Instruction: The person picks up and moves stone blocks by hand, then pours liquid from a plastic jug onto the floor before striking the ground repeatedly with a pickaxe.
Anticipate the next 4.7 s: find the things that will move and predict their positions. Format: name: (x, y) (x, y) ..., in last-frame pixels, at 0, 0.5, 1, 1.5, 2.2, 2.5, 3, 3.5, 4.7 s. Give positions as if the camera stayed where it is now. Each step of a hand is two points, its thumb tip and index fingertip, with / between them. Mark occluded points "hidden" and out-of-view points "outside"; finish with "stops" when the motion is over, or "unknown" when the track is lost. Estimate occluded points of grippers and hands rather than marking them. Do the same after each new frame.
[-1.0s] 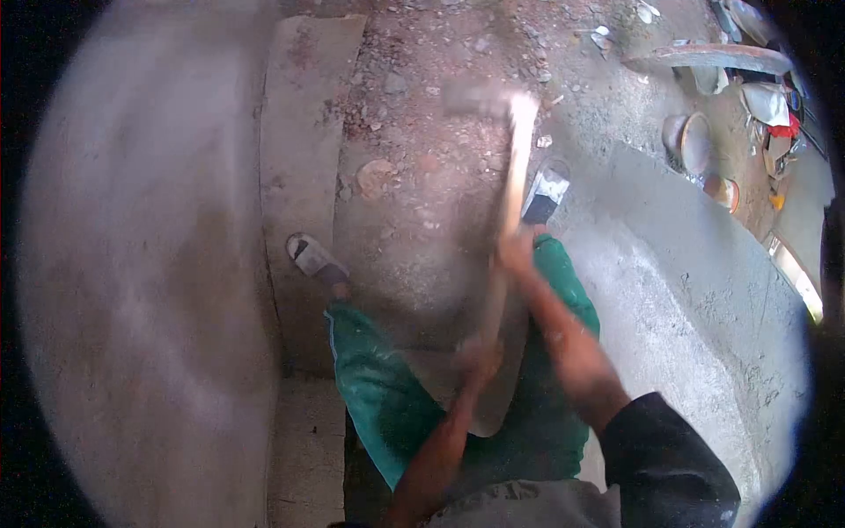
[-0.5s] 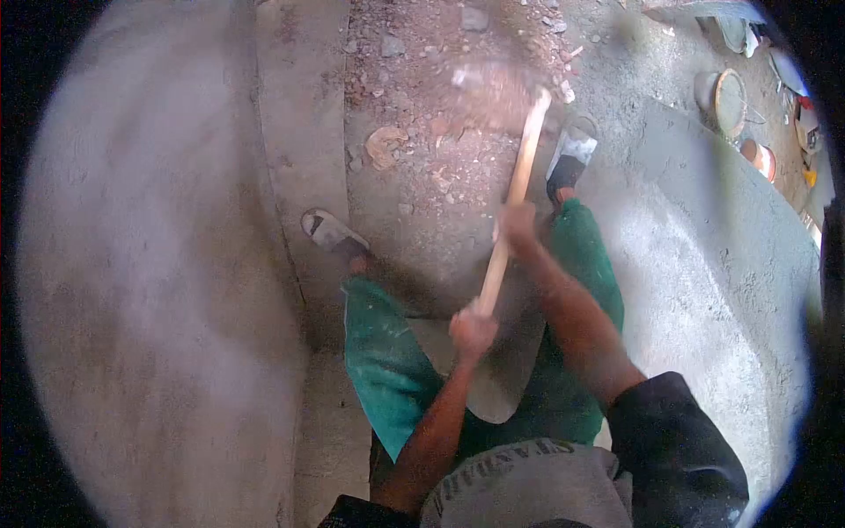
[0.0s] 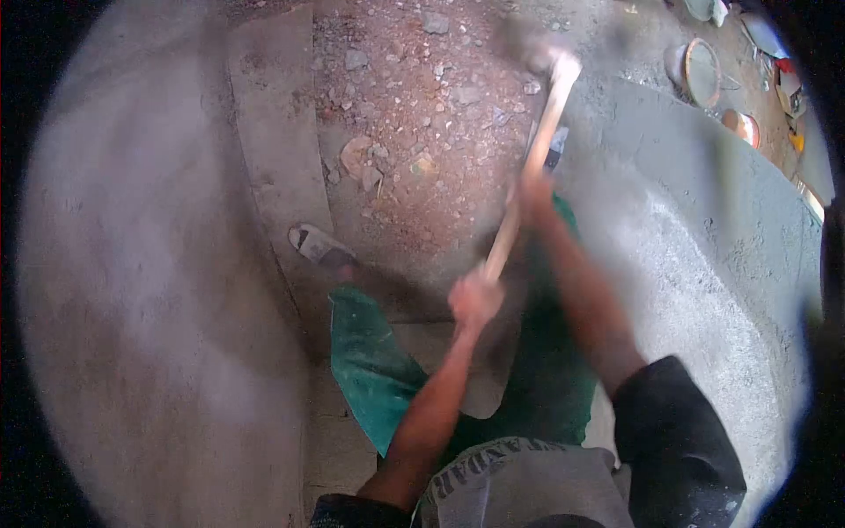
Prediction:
wooden-handled pickaxe: (537, 152) (498, 238) outside (443, 104) (425, 195) (315, 108) (443, 241) (451, 251) (473, 261)
left hand: (494, 287)/(482, 272) (459, 367)/(448, 356) (452, 136)/(433, 135) (464, 244)/(445, 232) (485, 331)/(467, 318) (385, 209)/(373, 209) (484, 361)/(475, 354) (479, 363)/(468, 358) (474, 376)/(465, 370)
right hand: (516, 169)/(515, 180) (471, 270)/(472, 281) (426, 29)/(429, 31) (436, 151)/(442, 145) (424, 242)/(435, 226) (327, 137)/(336, 125) (441, 283)/(460, 273) (445, 284)/(454, 279) (457, 304)/(463, 303)

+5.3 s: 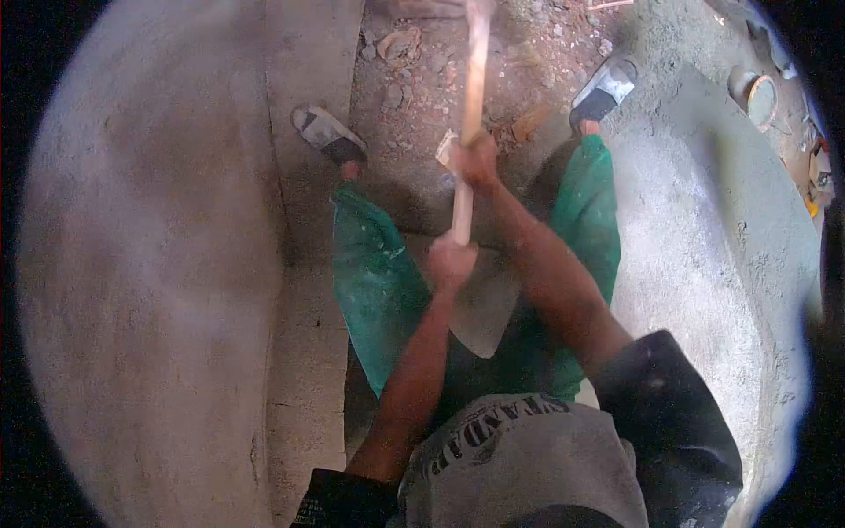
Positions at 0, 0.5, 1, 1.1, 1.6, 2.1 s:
wooden-handled pickaxe: (473, 106) (511, 174) (539, 193) (562, 148) (558, 136) (533, 186)
left hand: (476, 253)/(459, 248) (491, 306)/(482, 297) (511, 318)/(503, 317) (532, 288)/(524, 288) (533, 261)/(520, 262) (500, 304)/(494, 286)
right hand: (463, 155)/(461, 158) (499, 217)/(505, 209) (519, 229)/(527, 225) (540, 183)/(550, 178) (537, 166)/(542, 169) (521, 213)/(520, 218)

